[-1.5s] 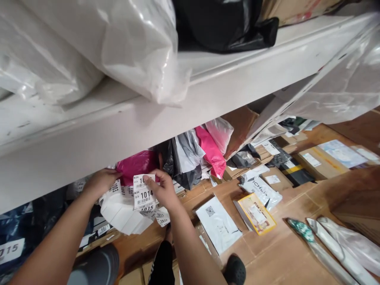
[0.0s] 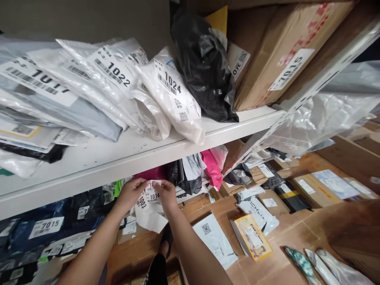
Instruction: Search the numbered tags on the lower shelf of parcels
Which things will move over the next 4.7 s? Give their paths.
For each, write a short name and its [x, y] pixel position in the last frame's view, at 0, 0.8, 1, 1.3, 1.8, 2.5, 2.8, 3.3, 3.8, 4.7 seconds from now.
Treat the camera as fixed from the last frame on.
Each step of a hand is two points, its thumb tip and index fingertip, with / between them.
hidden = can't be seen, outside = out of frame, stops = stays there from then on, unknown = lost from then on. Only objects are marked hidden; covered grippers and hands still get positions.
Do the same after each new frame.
strip of numbered labels: [148, 207] [143, 211] [146, 217] [149, 217] [150, 223] [143, 207] [142, 201] [144, 205] [154, 217] [154, 202]
magenta plastic parcel: [151, 173] [151, 173] [151, 173] [151, 173] [151, 173] [151, 173] [151, 173] [152, 177] [137, 187] [137, 187]
black plastic parcel: [173, 172] [173, 172] [173, 172] [173, 172] [173, 172] [173, 172] [173, 172] [173, 172] [173, 172] [164, 170]
label numbered 1013: hidden hidden hidden hidden [147, 197] [145, 184] [145, 179] [145, 177] stops
label numbered 1014: hidden hidden hidden hidden hidden hidden hidden hidden [183, 200] [155, 194]
left hand: [151, 181]/[150, 185] [145, 188]/[146, 188] [146, 189]/[147, 190] [149, 190]/[149, 190] unknown
right hand: [152, 182]/[153, 185] [148, 186]/[152, 190] [148, 191]/[153, 186] [150, 190]/[153, 188] [154, 191]/[155, 187] [146, 184]/[148, 184] [145, 175]/[148, 180] [146, 180]/[150, 184] [179, 199]/[177, 196] [157, 193]/[156, 189]

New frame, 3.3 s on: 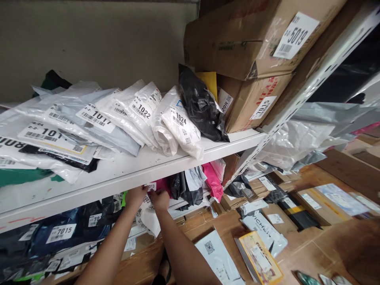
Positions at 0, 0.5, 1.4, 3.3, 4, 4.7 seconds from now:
strip of numbered labels: [149, 215] [160, 225] [159, 211] [160, 206] [169, 207] [229, 226]
magenta plastic parcel: [160, 186] [148, 182] stops
black plastic parcel: [176, 185] [176, 185] [168, 180] stops
label numbered 1014: hidden [186, 206] [162, 199] [166, 180] stops
left hand: [147, 185]/[147, 184] [152, 210]/[149, 213] [160, 184]/[161, 177] [164, 178]/[164, 175] [169, 186]/[171, 183] [161, 198]/[157, 204]
right hand: [151, 190]/[155, 194] [183, 208]/[181, 205] [163, 201]/[162, 198] unknown

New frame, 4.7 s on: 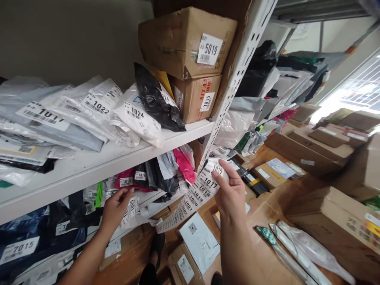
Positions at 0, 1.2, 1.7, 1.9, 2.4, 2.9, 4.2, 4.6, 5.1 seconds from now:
strip of numbered labels: [191, 198] [144, 197] [144, 197] [144, 197] [169, 213] [176, 203] [167, 198] [173, 198] [175, 188]
left hand: [135, 190]/[133, 197] [145, 175]/[147, 180] [146, 173]/[146, 174] [145, 173]/[145, 174] [156, 178]/[159, 178] [172, 181]/[173, 177] [166, 176]/[164, 174] [163, 172]/[165, 169] [169, 177]/[168, 171]
right hand: [210, 172]/[216, 162] [150, 181]/[149, 183] [151, 177]/[149, 184] unknown

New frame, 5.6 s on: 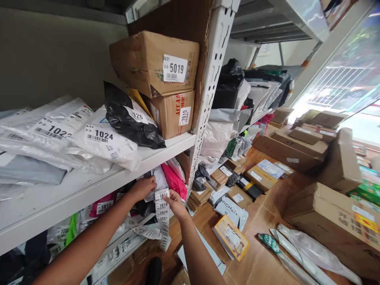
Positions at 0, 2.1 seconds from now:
strip of numbered labels: [163, 212] [175, 191]
grey plastic parcel: [156, 180] [158, 190]
left hand: [151, 188]/[154, 191] [168, 171]/[169, 170]
right hand: [161, 195]/[162, 195] [177, 174]/[173, 175]

